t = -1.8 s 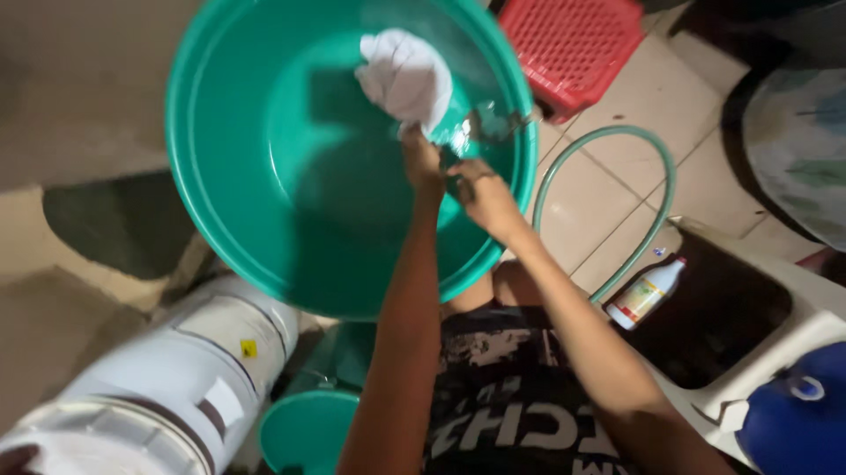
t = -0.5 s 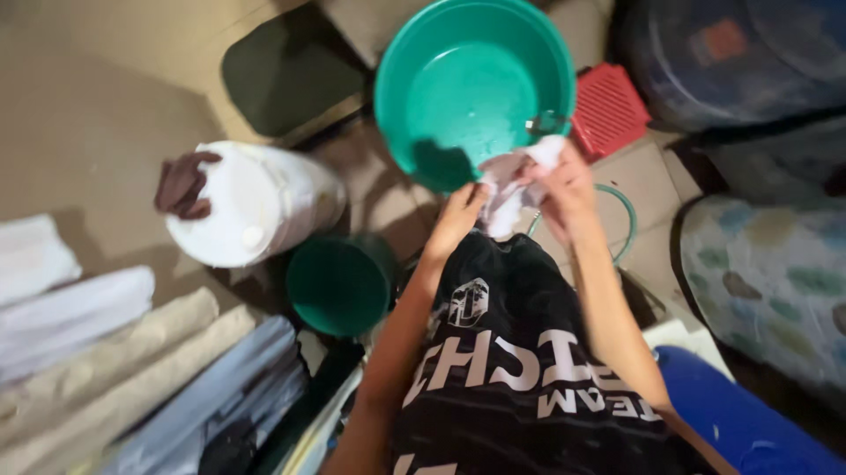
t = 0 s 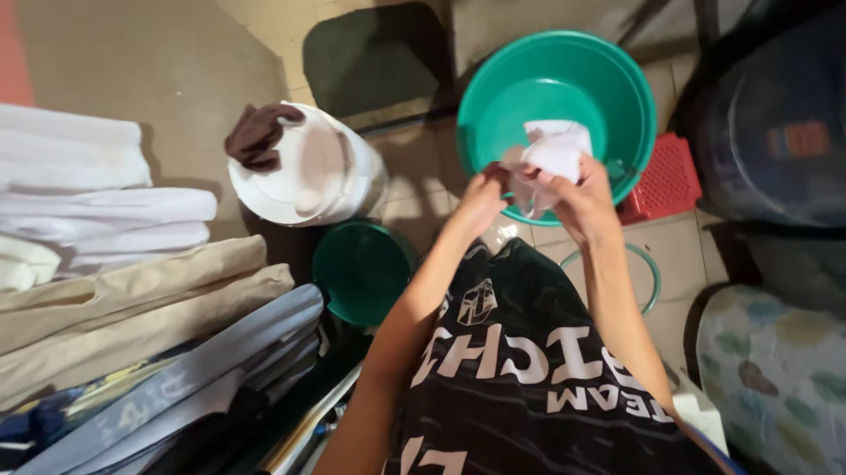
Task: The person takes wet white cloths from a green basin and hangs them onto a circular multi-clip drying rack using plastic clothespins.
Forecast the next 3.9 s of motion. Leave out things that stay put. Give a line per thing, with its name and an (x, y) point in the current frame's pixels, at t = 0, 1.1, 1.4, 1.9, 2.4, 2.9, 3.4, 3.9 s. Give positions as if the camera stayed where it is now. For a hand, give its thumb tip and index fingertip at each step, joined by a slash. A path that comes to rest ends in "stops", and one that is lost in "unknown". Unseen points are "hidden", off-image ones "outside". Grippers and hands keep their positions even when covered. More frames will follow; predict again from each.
small white cloth: (550, 161) (363, 233) (358, 218) (307, 149) (275, 104) (371, 182) (341, 156) (399, 207)
left hand: (505, 171)/(515, 163) (317, 207)/(316, 193) (336, 207)/(334, 203) (292, 199)/(275, 177) (289, 195)/(279, 185) (344, 207)/(350, 198) (319, 187)/(314, 164) (369, 236)/(351, 233)
right hand: (544, 177)/(544, 154) (429, 220)/(422, 218) (406, 210)/(394, 221) (362, 151)/(360, 144) (381, 107)/(369, 108) (413, 147)/(390, 149) (380, 105)/(364, 101) (426, 175)/(423, 163)

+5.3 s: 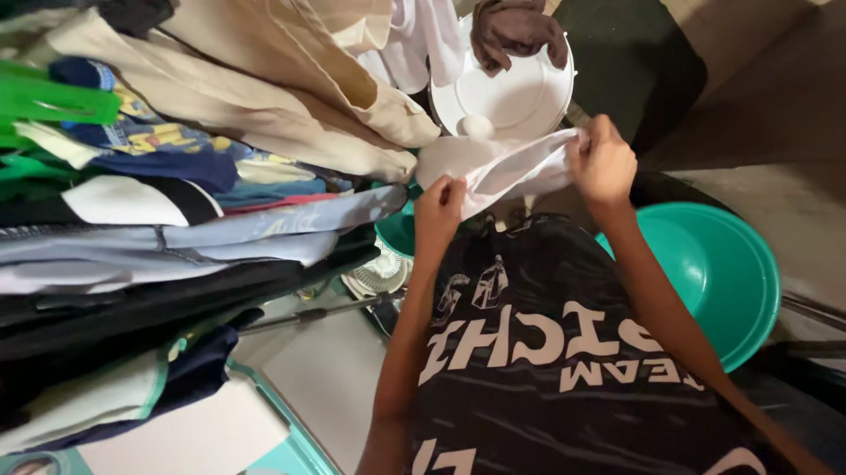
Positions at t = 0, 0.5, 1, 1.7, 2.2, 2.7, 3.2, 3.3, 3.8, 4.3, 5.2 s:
small white cloth: (509, 169) (494, 176) (501, 162) (523, 103) (533, 38) (553, 20) outside outside outside outside outside
left hand: (461, 181)/(457, 191) (459, 174)/(459, 153) (431, 169)/(435, 153) (469, 123)/(462, 111) (507, 77)/(477, 56) (479, 70)/(466, 60) (449, 73)/(441, 61) (458, 56)/(447, 37) outside outside outside
right hand: (574, 139)/(591, 137) (545, 166)/(553, 156) (585, 116)/(564, 99) (593, 32)/(576, 23) outside outside outside outside outside outside outside

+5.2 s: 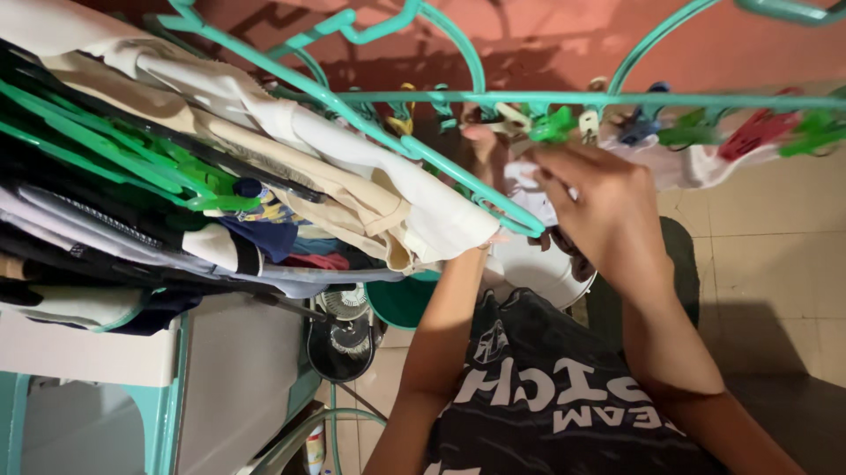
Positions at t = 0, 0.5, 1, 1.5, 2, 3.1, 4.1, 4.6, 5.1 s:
small white cloth: (529, 191) (544, 199) (516, 177) (511, 192) (515, 196) (501, 190) (518, 171) (494, 155) (455, 148)
cream clothespin: (509, 121) (503, 125) (508, 124) (506, 129) (507, 131) (492, 130) (433, 74) stops
left hand: (483, 124)/(490, 131) (478, 119)/(486, 125) (469, 108)/(477, 114) (468, 111)/(475, 117) (482, 111)/(488, 117) (484, 131)/(477, 107) (457, 138)/(446, 112) (443, 167)/(428, 139) (433, 160)/(418, 137)
right hand: (544, 171)/(538, 152) (550, 144)/(551, 130) (538, 148)/(541, 130) (547, 167)/(532, 134) (538, 161)/(540, 146) (525, 159)/(522, 136) (535, 136)/(531, 135) (523, 123)/(531, 98) (464, 157)/(466, 121)

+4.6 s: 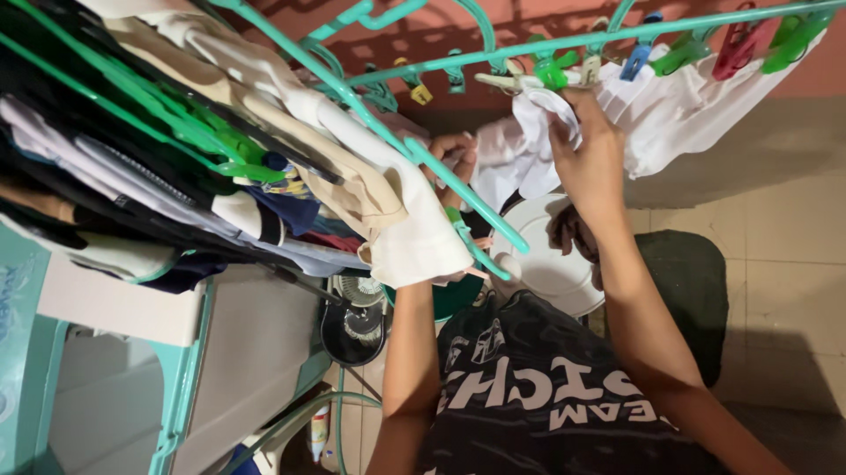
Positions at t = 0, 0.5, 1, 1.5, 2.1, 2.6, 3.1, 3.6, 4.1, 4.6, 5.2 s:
small white cloth: (518, 148) (480, 138) (463, 128) (468, 128) (458, 120) (523, 141) (517, 156) (507, 164) (495, 139) (513, 125) (513, 125)
teal multi-clip drying rack: (582, 41) (582, 41) (582, 41) (582, 41) (582, 41) (582, 41) (582, 41) (582, 41) (582, 41) (582, 41) (609, 67)
yellow clothespin: (416, 88) (416, 88) (416, 88) (360, 62) (371, 64) (435, 59) (437, 93) (435, 98) (405, 109) (286, 81) (286, 81)
left hand: (465, 155)/(454, 127) (455, 147)/(443, 124) (444, 104)/(434, 89) (435, 84)/(427, 75) (439, 81)/(432, 76) (479, 108)/(465, 82) (469, 115)/(459, 102) (471, 128)/(461, 110) (490, 160)/(481, 141) (542, 236)/(544, 223) (437, 150)/(438, 118)
right hand: (551, 118)/(561, 92) (487, 147)/(493, 111) (469, 108)/(469, 93) (476, 115)/(468, 94) (457, 99)/(451, 79) (543, 88)/(533, 76) (528, 125)/(523, 112) (512, 132)/(524, 127) (513, 153)/(508, 115) (537, 76)/(543, 42) (593, 90)/(592, 70)

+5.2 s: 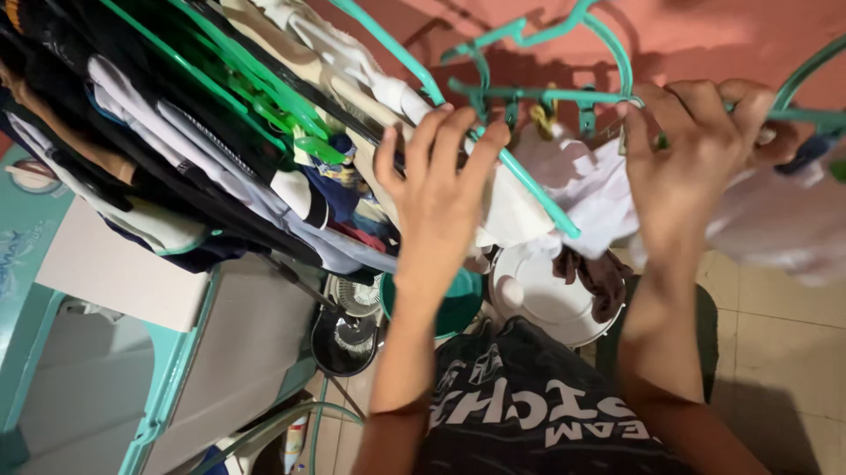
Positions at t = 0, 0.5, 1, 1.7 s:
teal multi-clip drying rack: (648, 103) (514, 77) (564, 88) (564, 88)
teal plastic hanger: (463, 121) (680, 58) stops
left hand: (491, 157)/(501, 126) (508, 132)/(528, 105) (505, 144)/(496, 108) (461, 157)/(433, 118)
right hand: (633, 121)/(636, 103) (577, 153)/(552, 119) (687, 193)/(685, 183) (465, 140)/(463, 97)

